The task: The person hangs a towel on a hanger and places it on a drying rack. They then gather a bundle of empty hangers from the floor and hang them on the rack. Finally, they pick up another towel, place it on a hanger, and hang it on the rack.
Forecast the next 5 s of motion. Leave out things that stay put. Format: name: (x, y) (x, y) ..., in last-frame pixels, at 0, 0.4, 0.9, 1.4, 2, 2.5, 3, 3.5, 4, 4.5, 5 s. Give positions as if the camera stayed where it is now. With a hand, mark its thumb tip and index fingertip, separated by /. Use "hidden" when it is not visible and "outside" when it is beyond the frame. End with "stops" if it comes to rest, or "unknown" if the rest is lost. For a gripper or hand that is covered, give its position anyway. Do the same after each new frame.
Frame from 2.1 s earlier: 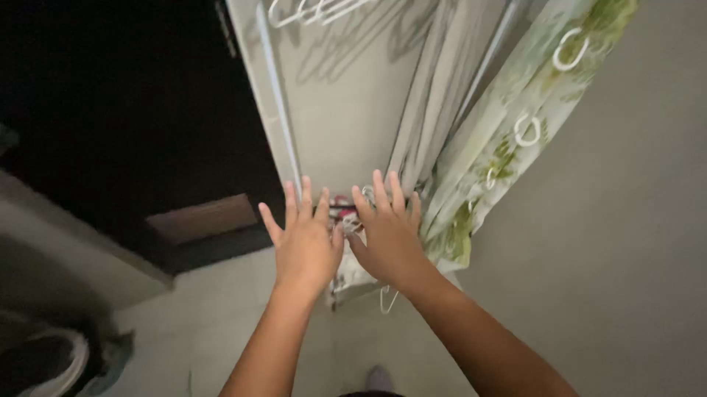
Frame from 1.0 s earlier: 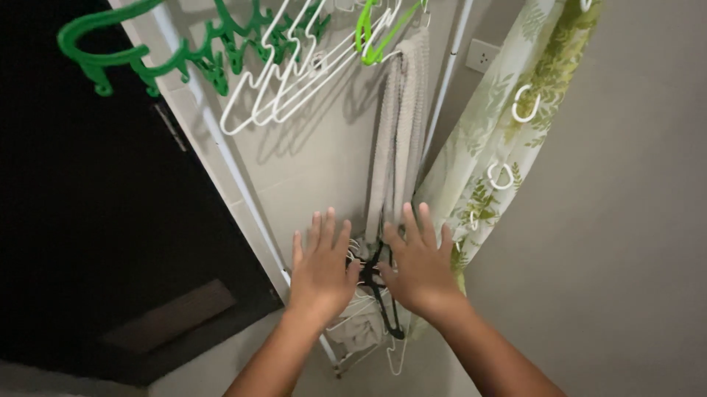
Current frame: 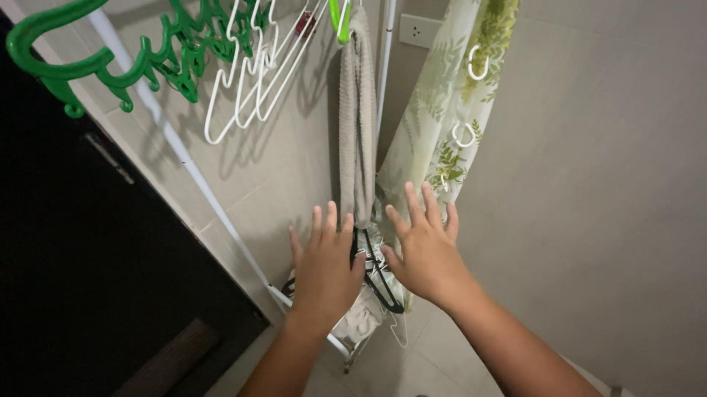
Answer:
light grey towel: (357, 121) (357, 121) (357, 121) (357, 121) (357, 121) (357, 121) (357, 121) (357, 121) (363, 125) (362, 125) (380, 116)
white wire hanger: (345, 17) (345, 17) (345, 17) (345, 17) (345, 17) outside outside outside outside stops
left hand: (362, 257)/(347, 216) (367, 251)/(352, 213) (403, 188)/(386, 152) (418, 149)/(396, 105) (386, 102)/(351, 61) (335, 55)/(324, 47) (339, 49)/(334, 55) (357, 47)/(348, 42) (345, 52)/(348, 48) (341, 53)/(350, 58) (345, 55)/(351, 56)
right hand: (386, 251)/(389, 205) (385, 237)/(392, 199) (416, 163)/(413, 137) (422, 122)/(421, 91) (383, 85)/(385, 46) (362, 41)/(356, 24) (347, 40)/(342, 33) (351, 38)/(343, 22) (351, 74)/(358, 52) (360, 44)/(363, 46) outside

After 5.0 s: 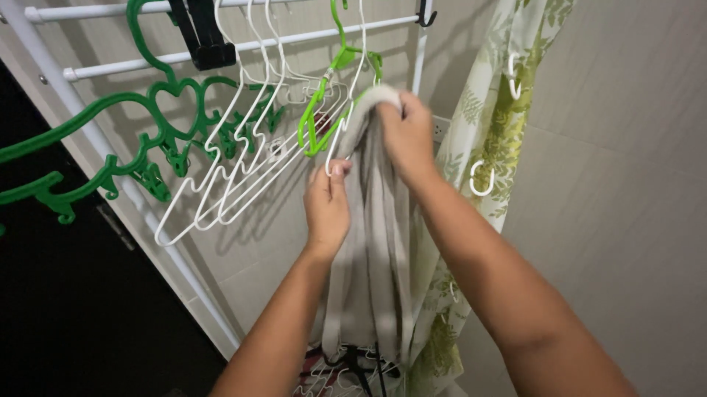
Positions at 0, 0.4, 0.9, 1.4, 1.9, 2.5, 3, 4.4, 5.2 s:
light grey towel: (371, 226) (368, 241) (357, 238) (355, 243) (355, 246) (347, 247) (347, 246) (341, 256) (342, 242)
white wire hanger: (351, 99) (348, 101) (340, 104) (340, 104) (342, 107) (344, 106) (342, 109) (336, 111) (332, 106)
left hand: (336, 167)/(345, 166) (327, 175)/(330, 169) (318, 174)/(324, 178) (322, 180)/(324, 184) (325, 179)/(321, 184) (327, 178)/(315, 181) (320, 185)/(307, 171) (324, 192)/(300, 174) (314, 205)/(287, 179)
right hand: (382, 103)/(378, 104) (372, 184)/(381, 153) (357, 177)/(361, 156) (346, 157)/(346, 158) (346, 172)/(353, 149) (330, 167)/(334, 161) (335, 174)/(340, 174) (314, 164)/(314, 148) (329, 169)/(329, 161)

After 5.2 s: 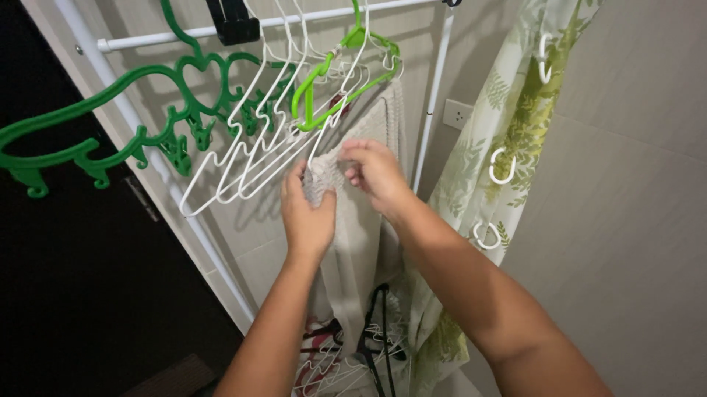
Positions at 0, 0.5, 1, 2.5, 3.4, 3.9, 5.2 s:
light grey towel: (356, 226) (358, 222) (360, 221) (390, 199) (377, 200) (397, 192) (377, 201)
white wire hanger: (351, 88) (353, 91) (349, 85) (403, 34) (411, 37) (417, 27) (410, 74)
left hand: (329, 189)/(303, 162) (336, 187)/(319, 158) (340, 167)/(338, 145) (375, 122)/(377, 94) (384, 125)/(385, 101) (395, 114)/(391, 89) (380, 148)/(370, 106)
right hand: (345, 153)/(345, 146) (354, 113)/(359, 94) (342, 82)/(342, 66) (395, 49)/(394, 35) (397, 57)/(399, 33) (407, 50)/(410, 24) (394, 142)/(410, 89)

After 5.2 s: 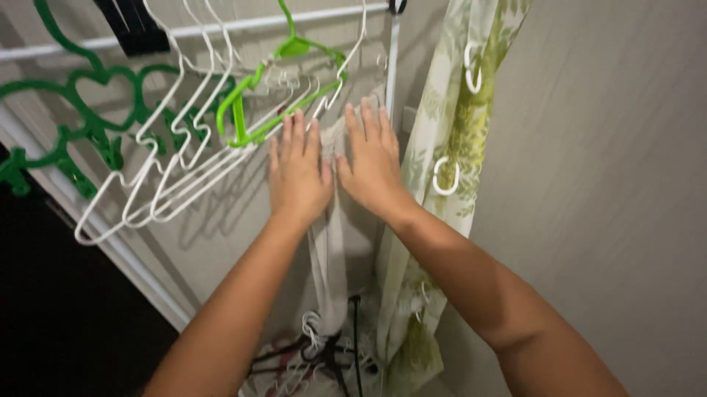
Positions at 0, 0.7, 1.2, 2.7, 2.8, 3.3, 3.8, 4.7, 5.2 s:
bundle of black and white hangers: (329, 353) (329, 353) (329, 353) (329, 353) (329, 353) (329, 353) (329, 353) (266, 337) (250, 335)
left hand: (326, 163)/(314, 122) (313, 233)/(294, 190) (322, 238)/(312, 195) (278, 393)/(274, 338) (277, 391)/(270, 341) (283, 380)/(271, 338) (293, 379)/(292, 342) (304, 361)/(295, 334) (299, 356)/(294, 326)
right hand: (340, 157)/(351, 105) (353, 243)/(356, 188) (348, 247)/(355, 193) outside/(338, 357) outside/(343, 361) outside/(332, 362) outside/(324, 362) (354, 370)/(361, 351) (323, 359)/(332, 354)

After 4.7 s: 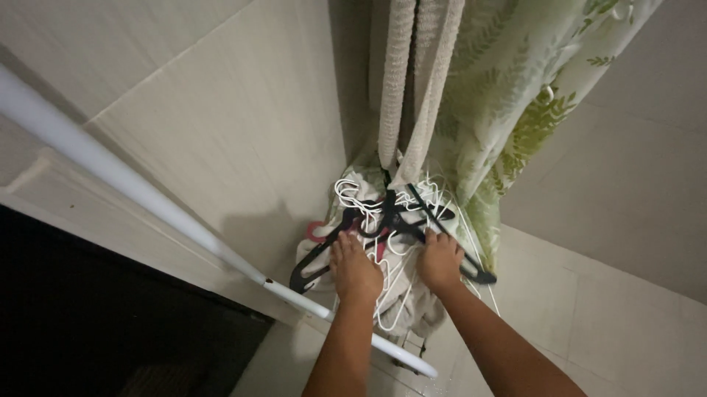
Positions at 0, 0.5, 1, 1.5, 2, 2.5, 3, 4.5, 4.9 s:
bundle of black and white hangers: (389, 226) (382, 226) (374, 239) (376, 240) (377, 238) (379, 245) (376, 245) (390, 240) (391, 234)
left hand: (372, 260)/(348, 232) (367, 255)/(347, 222) (358, 255)/(335, 222) (361, 255)/(337, 237) (341, 247)/(329, 236) (367, 246)/(347, 238) (374, 258)/(373, 253) (375, 257)/(365, 252) (375, 252)/(370, 254)
right hand: (428, 253)/(429, 231) (392, 251)/(399, 243) (378, 251)/(391, 247) (377, 252)/(388, 248) (386, 256)/(400, 249) (388, 246)/(393, 244) (382, 247)/(387, 243) (425, 266)/(425, 255) (420, 246)/(435, 240)

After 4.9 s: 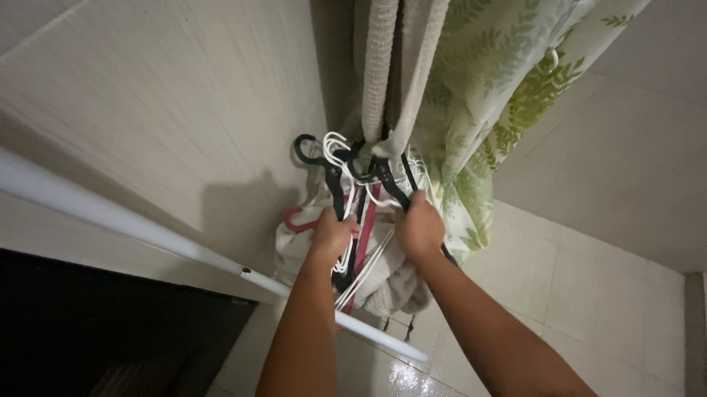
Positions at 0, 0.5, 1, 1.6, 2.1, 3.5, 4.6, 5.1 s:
bundle of black and white hangers: (370, 198) (373, 219) (379, 218) (382, 217) (406, 220) (425, 213) (428, 226) (446, 245)
pink hanger: (365, 226) (365, 226) (332, 207) (346, 223) (443, 252) (395, 233) (532, 232) (701, 268)
left hand: (352, 217)/(347, 219) (369, 223)/(373, 203) (336, 231)/(305, 221) (338, 216)/(330, 201) (375, 200)/(362, 191) (372, 234)/(360, 225) (404, 195)/(392, 191) (417, 199)/(403, 195)
right hand: (399, 211)/(415, 204) (351, 196)/(381, 186) (361, 219)/(371, 210) (367, 216)/(371, 210) (396, 205)/(394, 206) (419, 194)/(419, 188) (414, 192)/(408, 197) (431, 200)/(427, 218)

